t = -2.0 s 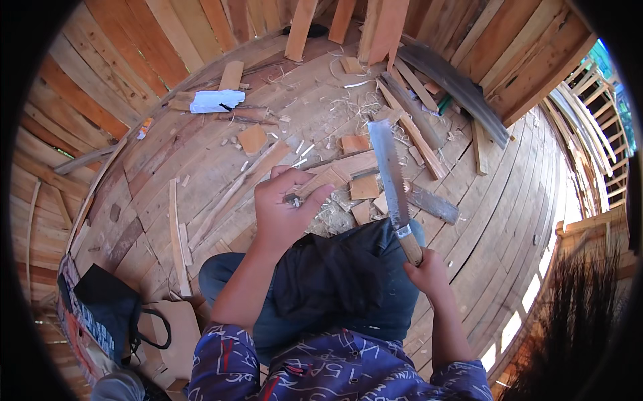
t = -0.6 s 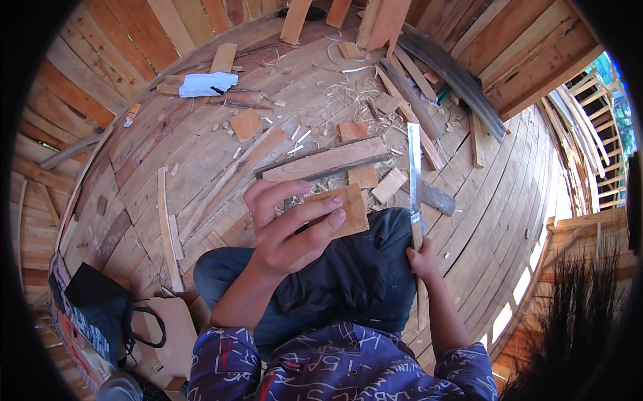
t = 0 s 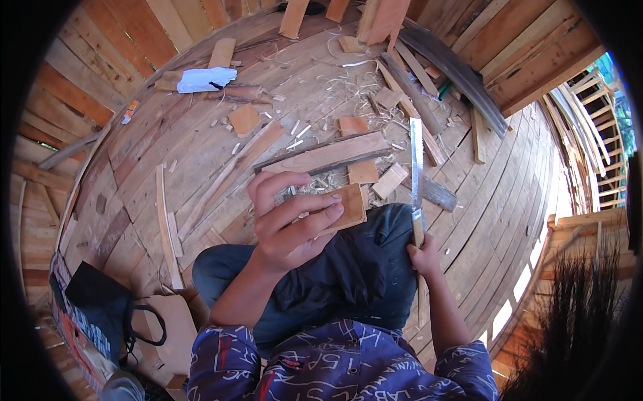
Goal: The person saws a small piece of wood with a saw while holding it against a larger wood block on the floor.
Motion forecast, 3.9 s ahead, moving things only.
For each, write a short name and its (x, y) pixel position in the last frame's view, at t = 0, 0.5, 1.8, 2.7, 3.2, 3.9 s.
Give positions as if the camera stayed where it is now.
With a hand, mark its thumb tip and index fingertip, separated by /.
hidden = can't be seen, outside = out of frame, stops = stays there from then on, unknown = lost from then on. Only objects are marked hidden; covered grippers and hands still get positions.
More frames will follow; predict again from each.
hand saw with wooden handle: (417, 196) (418, 195) (354, 181) (313, 148) (314, 156) (321, 158)
small flat wood piece: (340, 209) (337, 210) (313, 201) (296, 154) (298, 162) (307, 161)
left hand: (336, 213)/(337, 209) (337, 216)/(334, 205) (322, 204)/(310, 196) (301, 152)/(295, 150) (301, 164)/(296, 164) (310, 163)/(303, 163)
right hand: (411, 245)/(412, 243) (411, 245)/(412, 243) (373, 250)/(379, 237) (342, 171)/(350, 168) (340, 175)/(345, 170) (345, 180)/(352, 175)

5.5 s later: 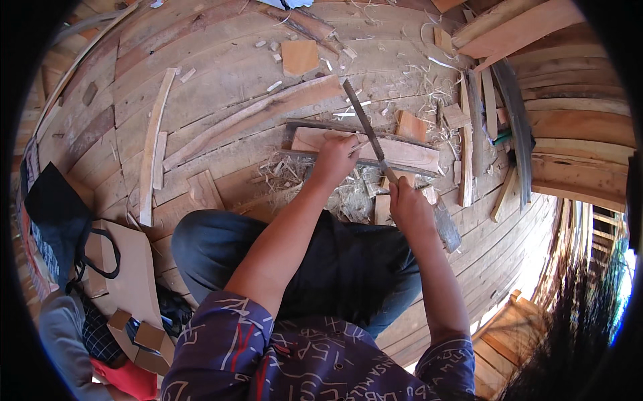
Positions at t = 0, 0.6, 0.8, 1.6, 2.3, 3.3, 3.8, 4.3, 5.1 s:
hand saw with wooden handle: (377, 150) (377, 147) (389, 138) (382, 160) (380, 157) (378, 159) (377, 160) (374, 167) (376, 168)
small flat wood piece: (359, 146) (360, 145) (369, 136) (362, 152) (363, 152) (361, 155) (361, 155) (361, 157) (361, 152)
left hand: (359, 150)/(357, 145) (360, 150)/(359, 145) (371, 139)/(369, 135) (365, 150)/(364, 147) (362, 156)/(360, 150) (154, 150)/(157, 126) (289, 83)/(287, 80) (357, 164)/(351, 156) (354, 161)/(350, 156)
right hand: (391, 185)/(400, 191) (393, 182)/(402, 188) (404, 181)/(412, 188) (396, 192)/(406, 197) (392, 192)/(402, 197) (385, 192)/(393, 195) (383, 195)/(392, 197) (385, 207)/(395, 209) (385, 208)/(393, 200)

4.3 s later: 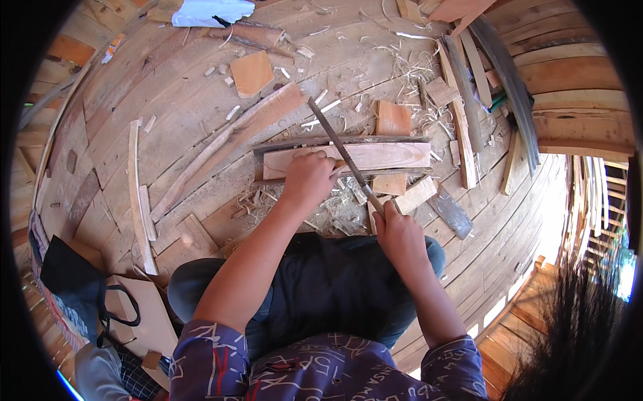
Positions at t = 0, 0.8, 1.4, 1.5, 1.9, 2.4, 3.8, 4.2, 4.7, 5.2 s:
hand saw with wooden handle: (357, 174) (359, 175) (388, 173) (395, 172) (452, 179) (435, 173) (430, 177) (430, 179) (434, 181) (430, 161)
small flat wood piece: (339, 168) (338, 162) (332, 156) (330, 152) (398, 156) (425, 148) stops
left hand: (338, 175)/(331, 167) (335, 171)/(329, 166) (334, 167)/(323, 152) (333, 164)/(323, 148) (392, 156)/(387, 145) (418, 151)/(412, 129) (421, 150)/(412, 135) (421, 151)/(411, 134) (418, 152)/(408, 132) (421, 157)/(410, 134)
right hand: (377, 215)/(388, 215) (376, 218)/(383, 207) (391, 226)/(400, 219) (398, 221)/(403, 215) (452, 216)/(443, 211) (433, 204)/(432, 202) (428, 212)/(430, 208) (429, 212)/(431, 210) (433, 215)/(435, 215) (430, 195)/(431, 199)

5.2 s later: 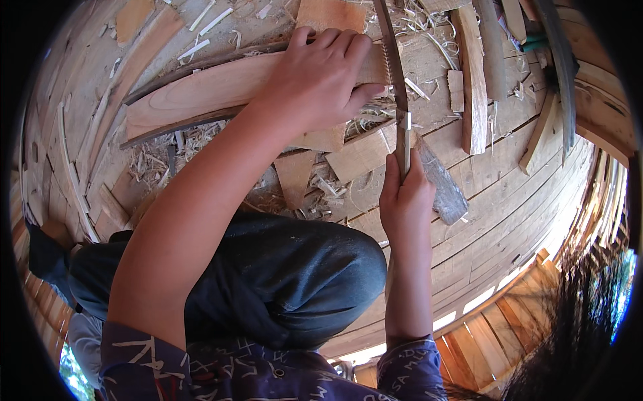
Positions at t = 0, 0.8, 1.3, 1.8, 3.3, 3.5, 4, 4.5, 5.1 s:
hand saw with wooden handle: (400, 95) (406, 121) (415, 147) (407, 84) (421, 105) (427, 114) (431, 130) (422, 95) (403, 106)
small flat wood piece: (372, 65) (371, 60) (374, 56) (376, 60) (381, 58) (378, 60) (375, 51) (380, 56) (374, 66)
left hand: (377, 87)/(357, 45) (377, 81)/(353, 42) (377, 76)/(354, 37) (379, 78)/(360, 36) (387, 72)/(364, 31) (385, 76)/(363, 32) (380, 71)/(359, 30) (382, 74)/(363, 36) (381, 85)/(361, 32)
right hand: (391, 157)/(395, 163) (394, 183)/(397, 185) (399, 204)/(401, 208) (397, 148)/(401, 155) (405, 170)/(409, 171) (410, 185)/(412, 187) (410, 198)/(413, 197) (410, 167)/(412, 167) (395, 174)/(397, 174)

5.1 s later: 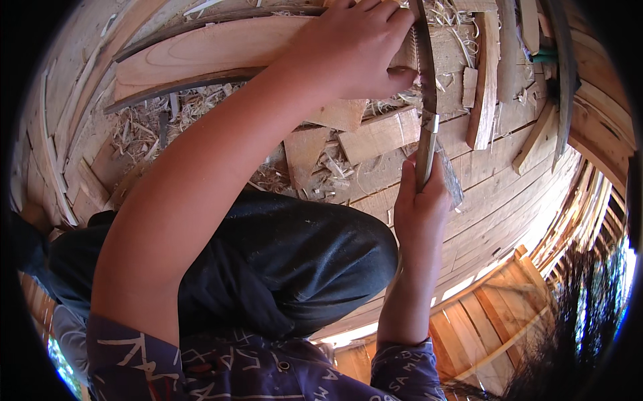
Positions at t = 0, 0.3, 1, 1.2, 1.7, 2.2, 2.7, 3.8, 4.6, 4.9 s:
hand saw with wooden handle: (429, 95) (425, 100) (430, 78) (436, 106) (442, 97) (438, 93) (434, 87) (440, 76) (436, 100) (435, 96)
small flat wood piece: (407, 51) (400, 54) (408, 52) (408, 47) (411, 59) (411, 50) (408, 45) (411, 51) (409, 41) (404, 31)
long wood block with dark bark edges: (259, 46) (259, 46) (259, 46) (259, 46) (259, 46) (259, 46) (259, 46) (259, 46) (259, 46) (246, 35)
left hand: (412, 72)/(399, 16) (401, 69)/(384, 18) (407, 70)/(396, 18) (411, 65)/(398, 15) (409, 73)/(401, 24) (416, 70)/(403, 17) (409, 64)/(386, 21) (413, 64)/(398, 17) (417, 59)/(389, 15) (415, 47)/(384, 3)
right hand: (413, 161)/(414, 161) (407, 165)/(407, 163) (407, 150)/(408, 150) (416, 173)/(415, 171) (419, 169)/(419, 166) (414, 164)/(415, 160) (411, 159)/(412, 157) (418, 149)/(418, 147) (410, 166)/(409, 163) (410, 159)/(409, 156)

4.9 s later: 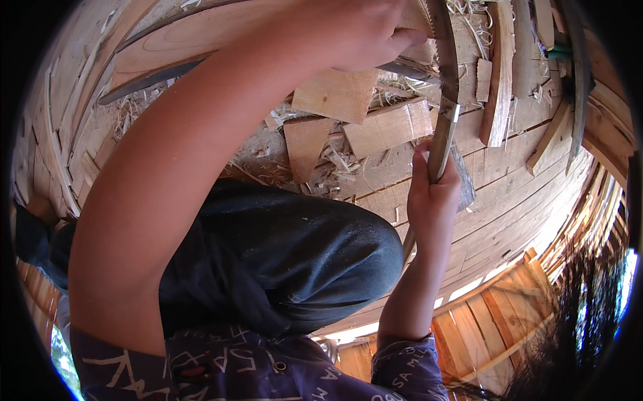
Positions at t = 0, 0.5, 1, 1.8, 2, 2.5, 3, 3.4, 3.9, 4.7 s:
hand saw with wooden handle: (449, 88) (451, 99) (430, 115) (442, 68) (442, 92) (444, 66) (448, 112) (451, 121) (448, 51) (458, 152)
small flat wood piece: (415, 17) (418, 18) (412, 32) (421, 31) (417, 26) (420, 24) (420, 32) (420, 28) stops
long wood block with dark bark edges: (246, 22) (261, 16) (266, 29) stops
left hand: (427, 33)/outside (426, 35)/outside (407, 52)/(394, 7) (421, 56)/(405, 14) (417, 50)/(397, 10) (420, 49)/(401, 9) stops
right hand: (421, 154)/(420, 151) (425, 164)/(423, 165) (413, 180)/(412, 180) (419, 137)/(418, 136) (421, 162)/(418, 162) (421, 139)/(420, 139) (424, 182)/(421, 182) (425, 191)/(423, 191) (429, 132)/(427, 133) (420, 218)/(418, 215)

